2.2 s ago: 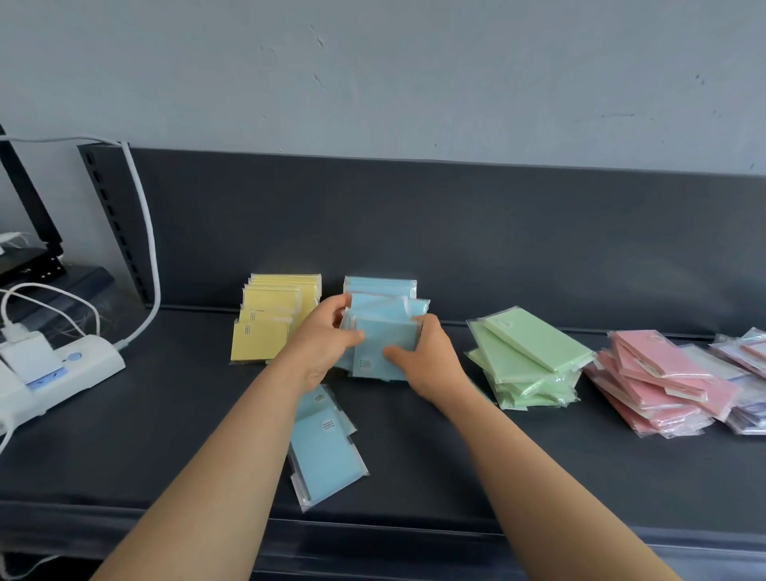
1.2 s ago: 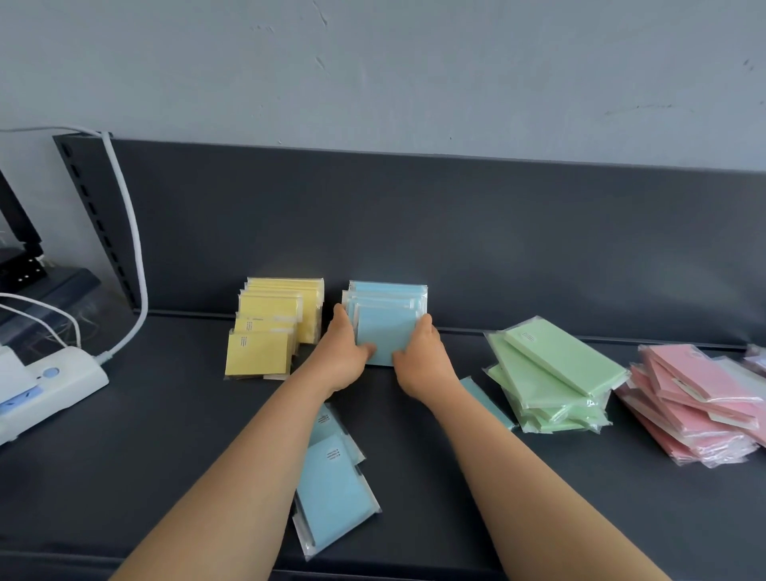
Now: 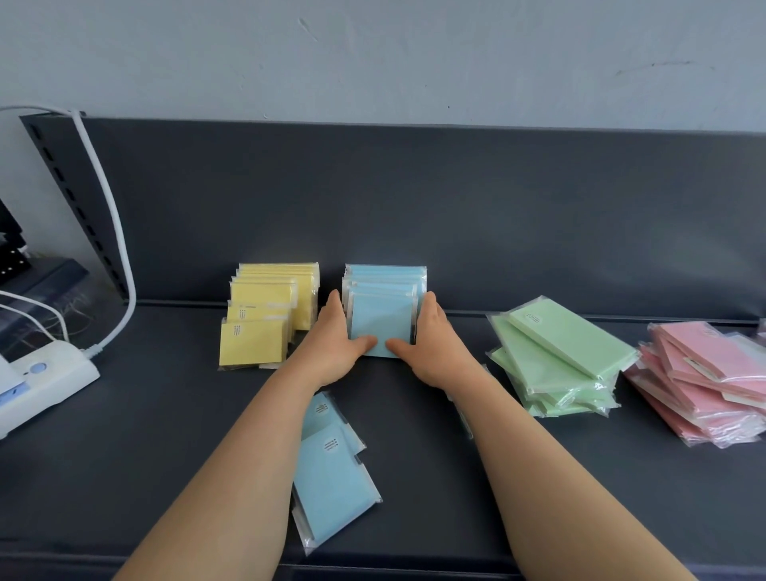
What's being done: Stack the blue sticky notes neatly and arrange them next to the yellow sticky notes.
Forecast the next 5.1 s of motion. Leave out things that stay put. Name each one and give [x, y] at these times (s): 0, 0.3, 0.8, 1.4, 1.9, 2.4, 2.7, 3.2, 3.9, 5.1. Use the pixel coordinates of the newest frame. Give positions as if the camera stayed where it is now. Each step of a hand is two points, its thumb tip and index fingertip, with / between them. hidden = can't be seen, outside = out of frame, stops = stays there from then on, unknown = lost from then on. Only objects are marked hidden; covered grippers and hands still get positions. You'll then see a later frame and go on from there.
bunch of small blue sticky note packs: [333, 476] [333, 476] [333, 476] [337, 468] [345, 405] [366, 389] [358, 386] [350, 391] [387, 387] [383, 381]
small blue sticky note pack: [463, 417] [463, 417] [463, 417] [485, 484] [476, 505] [452, 484] [441, 455] [403, 431] [399, 446] [398, 453]
left hand: [376, 335]/[357, 304] [377, 331]/[357, 307] [361, 332]/[333, 286] [343, 452]/[320, 413] [337, 381]/[325, 367] [356, 364]/[350, 349] [347, 374]/[357, 353] [353, 372]/[363, 351] [375, 406]/[347, 345] [378, 393]/[356, 343]
right hand: [388, 338]/[412, 310] [388, 332]/[412, 303] [386, 351]/[407, 309] [445, 413]/[448, 360] [431, 421]/[445, 342] [403, 419]/[412, 328] [423, 356]/[439, 355] [413, 363]/[414, 373] [412, 404]/[408, 357] [404, 397]/[406, 385]

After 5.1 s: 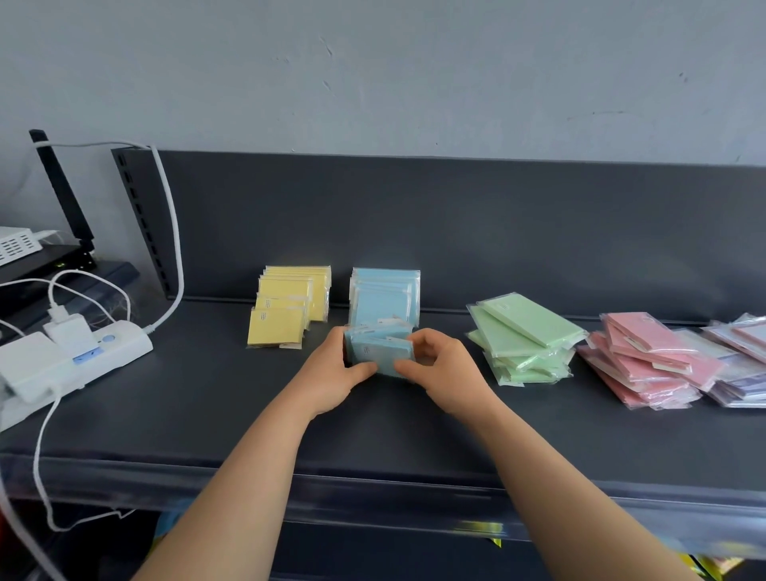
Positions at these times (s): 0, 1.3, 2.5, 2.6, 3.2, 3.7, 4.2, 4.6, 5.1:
bunch of small blue sticky note packs: [379, 347] [354, 341] [383, 325] [383, 325] [384, 324] [387, 323] [386, 322] [365, 322] [365, 322]
small blue sticky note pack: [383, 357] [395, 351] [384, 334] [383, 334] [384, 334] [388, 333] [386, 332] [384, 336] [381, 342]
left hand: [376, 363]/[360, 326] [334, 328]/[343, 345] [368, 335]/[353, 315] [371, 337]/[362, 316] [383, 331]/[367, 316] [392, 316]/[368, 307] [377, 306]/[355, 293] [302, 308]/[277, 285] [280, 340]/[271, 316]
right hand: [396, 363]/[399, 354] [411, 351]/[411, 335] [389, 342]/[405, 327] [390, 343]/[406, 326] [380, 350]/[405, 325] [363, 356]/[397, 310] [371, 359]/[403, 316] [339, 324]/[370, 274] [293, 334]/[308, 306]

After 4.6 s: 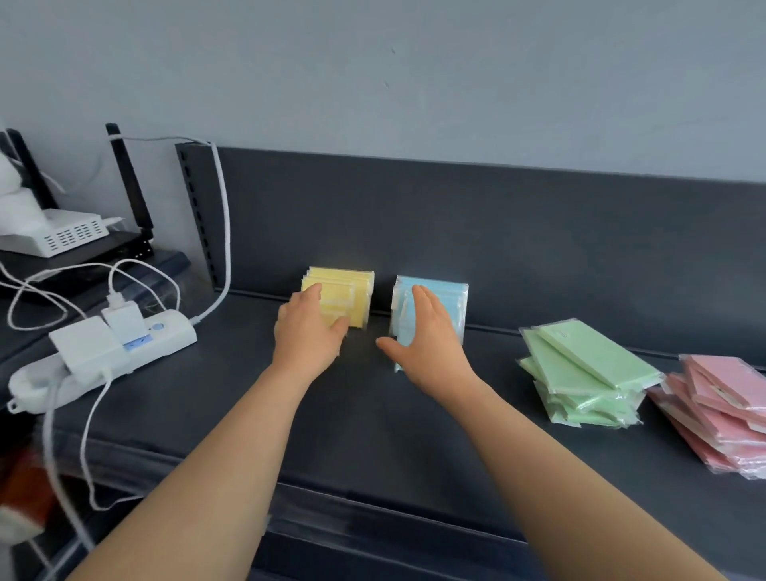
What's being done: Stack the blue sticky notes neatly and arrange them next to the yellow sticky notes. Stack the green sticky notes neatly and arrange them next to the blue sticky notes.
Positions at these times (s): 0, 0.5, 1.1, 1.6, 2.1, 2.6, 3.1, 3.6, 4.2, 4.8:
bunch of small blue sticky note packs: [405, 335] [405, 335] [405, 335] [405, 335] [405, 335] [420, 340] stops
bunch of small yellow sticky note packs: [326, 310] [310, 319] [312, 314] [314, 319] stops
bunch of large green sticky note packs: [589, 359] [589, 359] [589, 359] [589, 359] [589, 359] [589, 359] [589, 359] [577, 359] [544, 329] [589, 342]
left hand: [343, 315]/[320, 288] [318, 345]/[311, 318] [323, 333]/[315, 300] [312, 342]/[308, 305] [322, 316]/[315, 282] [411, 375]/[400, 330] [511, 334]/[485, 306] [549, 358]/[535, 339] [511, 318]/[517, 315] [553, 344]/[563, 328]
right hand: [380, 335]/[416, 285] [331, 340]/[348, 312] [339, 336]/[355, 311] [332, 337]/[355, 314] [341, 330]/[361, 296] [410, 373]/[442, 347] [587, 336]/[607, 306] [609, 355]/[624, 335] [682, 328]/[678, 323] [625, 345]/[618, 331]

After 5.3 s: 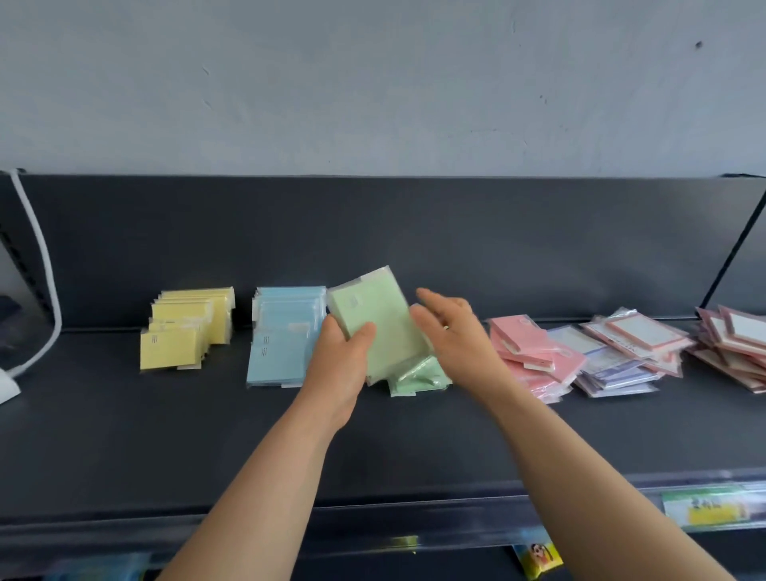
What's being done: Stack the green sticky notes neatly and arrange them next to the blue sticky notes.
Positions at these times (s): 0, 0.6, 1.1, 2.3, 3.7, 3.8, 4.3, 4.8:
bunch of large green sticky note packs: [376, 325] [353, 346] [350, 344] [335, 373] [357, 358] [350, 349] [352, 320] [396, 305]
bunch of medium green sticky note packs: [415, 365] [415, 365] [415, 365] [398, 390] [378, 407] stops
left hand: [369, 324]/[366, 314] [343, 349]/[343, 340] [337, 344]/[340, 336] [329, 375]/[320, 365] [347, 341]/[341, 341] [340, 336]/[338, 335] [341, 314]/[341, 303] [369, 296]/[364, 273]
right hand: [415, 308]/[413, 288] [416, 331]/[417, 337] [433, 304]/[430, 299] [420, 370]/[428, 333] [383, 333]/[371, 321] [379, 337]/[366, 319] [374, 330]/[380, 287] [416, 307]/[399, 277]

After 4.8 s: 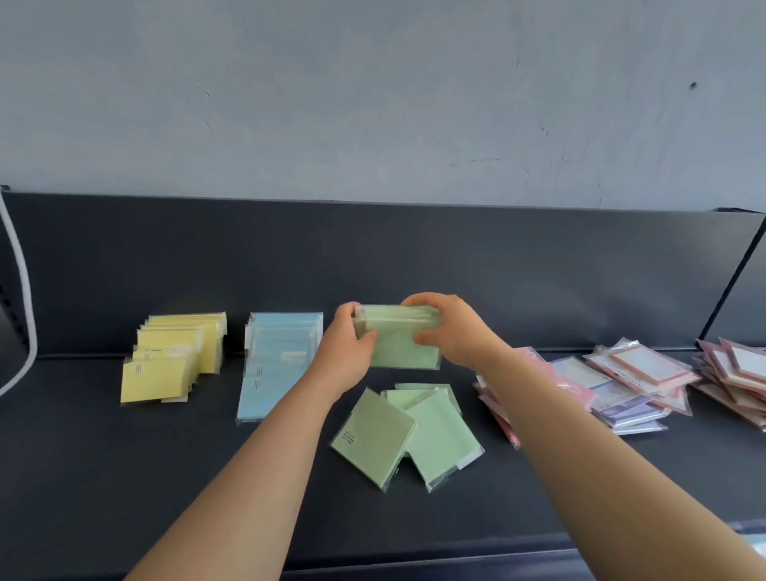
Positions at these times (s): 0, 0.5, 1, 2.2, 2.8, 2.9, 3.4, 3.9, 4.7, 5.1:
bunch of medium green sticky note packs: [375, 437] [375, 437] [375, 437] [375, 437] [375, 437] [375, 437] [375, 437] [371, 450] [347, 449] [380, 439]
left hand: [370, 327]/[364, 302] [370, 348]/[364, 330] [367, 349]/[363, 343] [370, 356]/[364, 340] [374, 349]/[353, 335] [374, 346]/[352, 335] [400, 409]/[364, 361] [363, 432]/[357, 407] [335, 430]/[340, 416] [364, 426]/[358, 408]
right hand: [418, 338]/[401, 306] [423, 356]/[415, 346] [415, 358]/[412, 344] [405, 364]/[415, 348] [401, 360]/[419, 340] [400, 356]/[421, 338] [429, 401]/[447, 350] [455, 439]/[461, 409] [440, 430]/[446, 418] [432, 442]/[418, 431]

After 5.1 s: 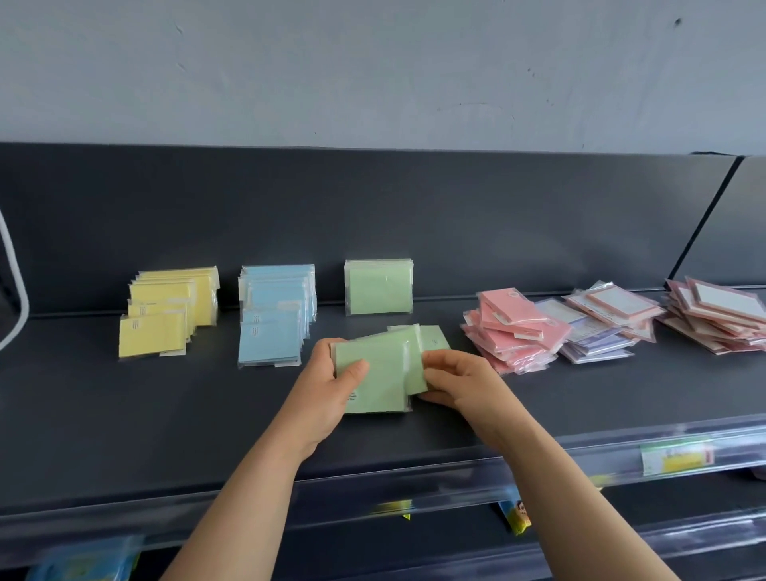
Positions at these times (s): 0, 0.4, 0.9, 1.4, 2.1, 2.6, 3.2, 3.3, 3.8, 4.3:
bunch of medium green sticky note packs: [376, 373] [339, 371] [331, 372] [347, 331] [385, 306] [384, 300] stops
bunch of small green sticky note packs: [432, 339] [409, 347] [404, 362] [426, 395] [426, 395] [426, 395] [426, 395] [426, 395] [426, 393] [405, 366]
left hand: [361, 360]/[355, 345] [325, 354]/[323, 342] [317, 355]/[316, 350] [334, 321]/[330, 298] [367, 315]/[363, 307] [368, 309]/[360, 303] [372, 316]/[359, 305] [372, 314]/[358, 302] [419, 396]/[393, 357] [394, 378]/[384, 344]
right hand: [424, 373]/[411, 364] [429, 361]/[419, 350] [417, 361]/[412, 315] [404, 350]/[409, 310] [402, 313]/[404, 309] [398, 313]/[407, 296] [399, 323]/[412, 303] [402, 323]/[417, 309] [429, 403]/[425, 345] [433, 382]/[424, 334]

